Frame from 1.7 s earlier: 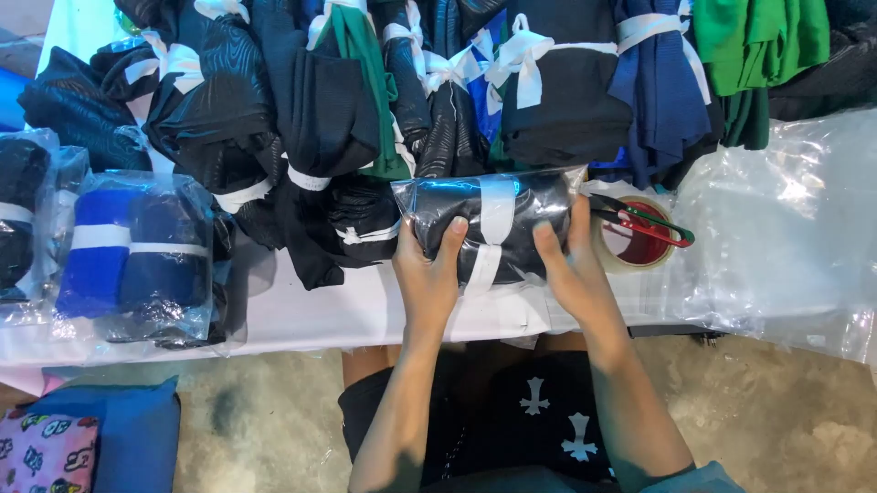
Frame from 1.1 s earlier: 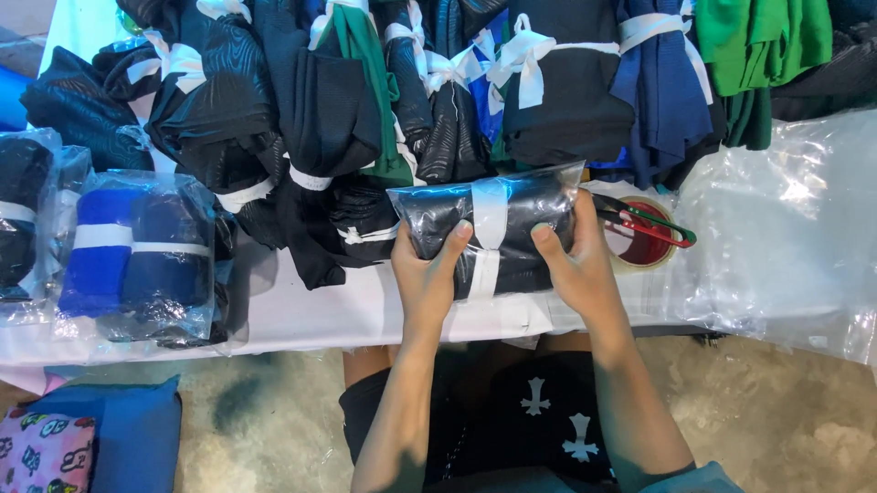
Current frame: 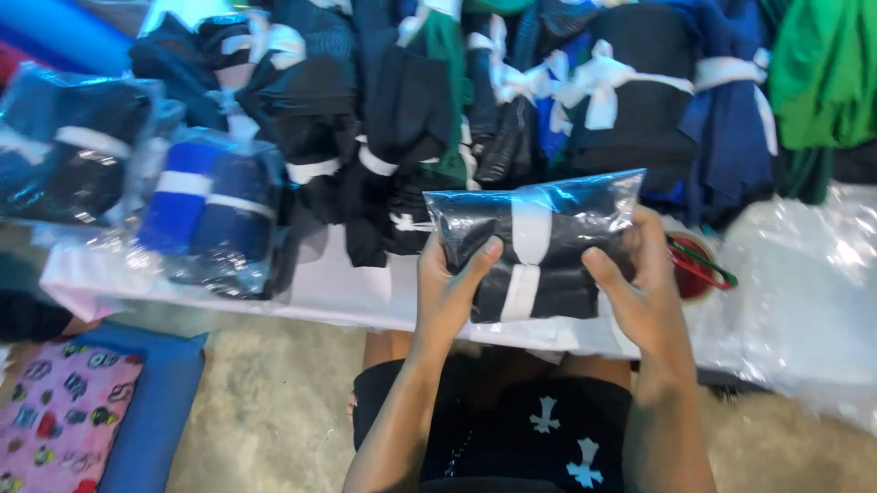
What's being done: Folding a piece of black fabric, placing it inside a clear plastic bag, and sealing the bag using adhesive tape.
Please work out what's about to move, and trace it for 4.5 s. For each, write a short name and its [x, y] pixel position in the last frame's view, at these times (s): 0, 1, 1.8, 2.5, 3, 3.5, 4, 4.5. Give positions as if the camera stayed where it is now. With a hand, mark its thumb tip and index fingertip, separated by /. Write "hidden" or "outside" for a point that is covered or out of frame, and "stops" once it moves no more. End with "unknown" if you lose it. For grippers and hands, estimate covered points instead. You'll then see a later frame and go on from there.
black fabric package in clear plastic: [532, 251] [138, 196] [175, 209] [171, 205] [188, 191] [196, 192] stops
left hand: [501, 236]/[481, 236] [12, 196]/[46, 230] [106, 218]/[81, 262] [78, 212]/[19, 216] [138, 183]/[110, 141] [147, 164]/[128, 138] [163, 168]/[148, 141] [299, 166]/[287, 134]
right hand: [584, 257]/[608, 218] [101, 120]/[114, 70] [127, 117]/[147, 94] [93, 140]/[120, 98] [130, 135]/[118, 99] [126, 130]/[111, 103] [144, 136]/[128, 111] [306, 135]/[286, 107]

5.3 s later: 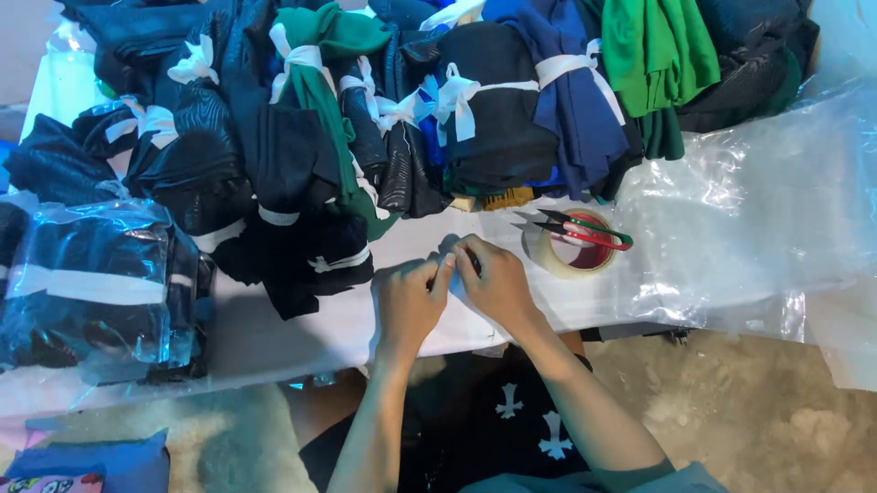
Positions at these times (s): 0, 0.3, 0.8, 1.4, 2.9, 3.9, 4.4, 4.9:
clear plastic bag: hidden hidden hidden [770, 208] [463, 194] [452, 256] [451, 260] [436, 276]
left hand: [454, 257]/[430, 297] [443, 264]/[445, 266] [503, 237]/[508, 241] [676, 205]/[674, 177] [361, 244]/[352, 262] [458, 251]/[426, 222] [456, 265]/[442, 231] [453, 245]/[461, 235]
right hand: [459, 247]/[454, 251] [456, 257]/[448, 252] [519, 233]/[515, 220] [684, 222]/[725, 197] [392, 279]/[393, 221] [411, 311]/[405, 306] [513, 220]/[520, 198] [470, 245]/[481, 254]

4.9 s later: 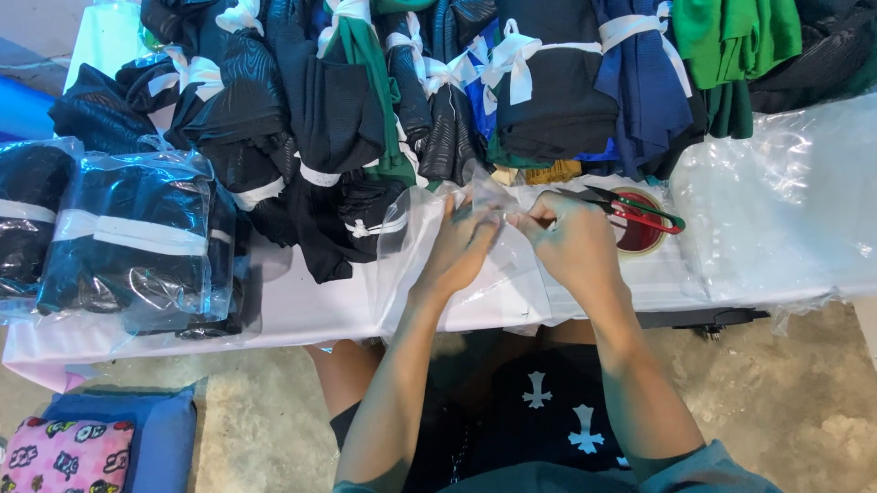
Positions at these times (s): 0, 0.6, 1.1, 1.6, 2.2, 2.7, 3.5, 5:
clear plastic bag: [480, 249] [477, 249] [460, 254] [450, 256] [437, 259] stops
black patterned fabric bundle with white tie: [449, 103] [449, 103] [449, 103] [449, 103] [445, 106] [472, 157] [496, 206] [479, 240]
left hand: [499, 219]/[506, 209] [487, 215]/[488, 227] [479, 234]/[467, 239] [467, 229]/[463, 169] [465, 219]/[443, 190] [492, 248]/[458, 183] [441, 216]/[466, 201] [424, 205]/[425, 186]
right hand: [518, 219]/[528, 230] [551, 194]/[555, 171] [511, 227]/[501, 200] [497, 211]/[492, 209] [433, 181]/[449, 155] [459, 200]/[501, 174] [475, 219]/[510, 190] [488, 267]/[488, 217]

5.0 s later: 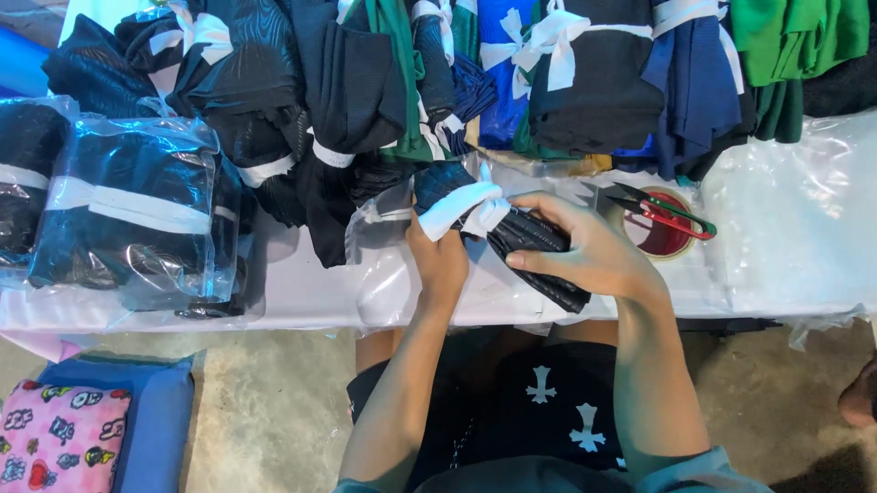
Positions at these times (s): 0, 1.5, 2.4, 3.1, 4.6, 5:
black patterned fabric bundle with white tie: [496, 233] [468, 194] [480, 192] [546, 201] [530, 227] [524, 240]
left hand: [442, 194]/[444, 172] [427, 189]/[424, 184] [450, 187]/[442, 167] [513, 231]/[508, 196] [480, 190]/[487, 241] [490, 187]/[479, 242]
right hand: [509, 266]/[510, 211] [513, 245]/[497, 226] [510, 241]/[517, 169] [557, 187]/[580, 175] [527, 242]/[547, 212] [531, 249]/[524, 235]

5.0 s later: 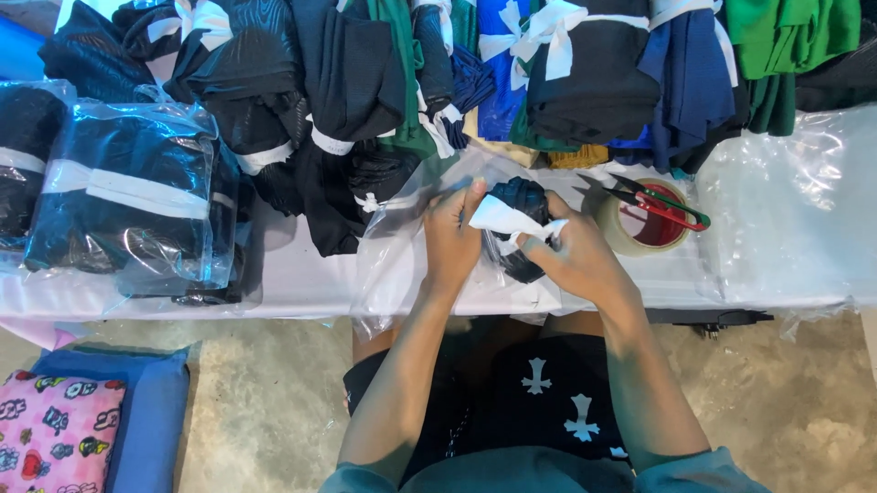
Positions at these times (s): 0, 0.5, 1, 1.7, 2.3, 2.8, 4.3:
clear plastic bag: [438, 240] [443, 239] [444, 235] [452, 232] stops
left hand: [487, 174]/[476, 229] [479, 193]/[479, 228] [494, 195]/[503, 170] [526, 208]/[508, 159] [550, 227]/[518, 161] stops
right hand: [528, 236]/[521, 223] [533, 237]/[510, 202] [516, 206]/[513, 163] [544, 191]/[525, 183] [556, 194]/[546, 160] [554, 177]/[541, 199] [537, 223]/[540, 194]

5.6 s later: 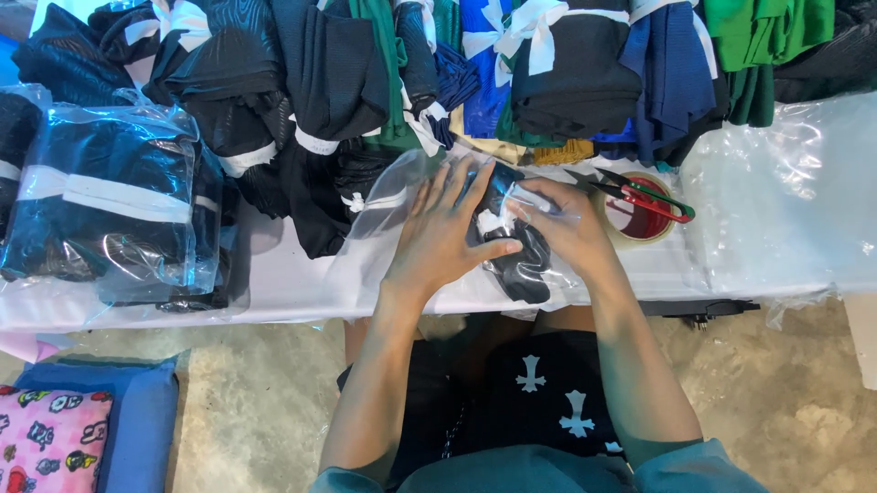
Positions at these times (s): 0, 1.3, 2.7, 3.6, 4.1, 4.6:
clear plastic bag: [459, 230] [462, 222] [474, 225] [470, 226] [484, 231] [487, 232]
black patterned fabric bundle with white tie: [507, 230] [471, 208] [491, 225] [483, 222] [491, 224] [496, 226]
left hand: [518, 250]/[492, 161] [549, 218]/[510, 165] [533, 225]/[485, 154] [483, 206]/[475, 148] [521, 223]/[479, 159] [528, 219]/[489, 168]
right hand: [512, 205]/[510, 187] [548, 219]/[516, 208] [486, 240]/[493, 199] [485, 236]/[479, 196] [500, 218]/[493, 191] [506, 238]/[496, 224]

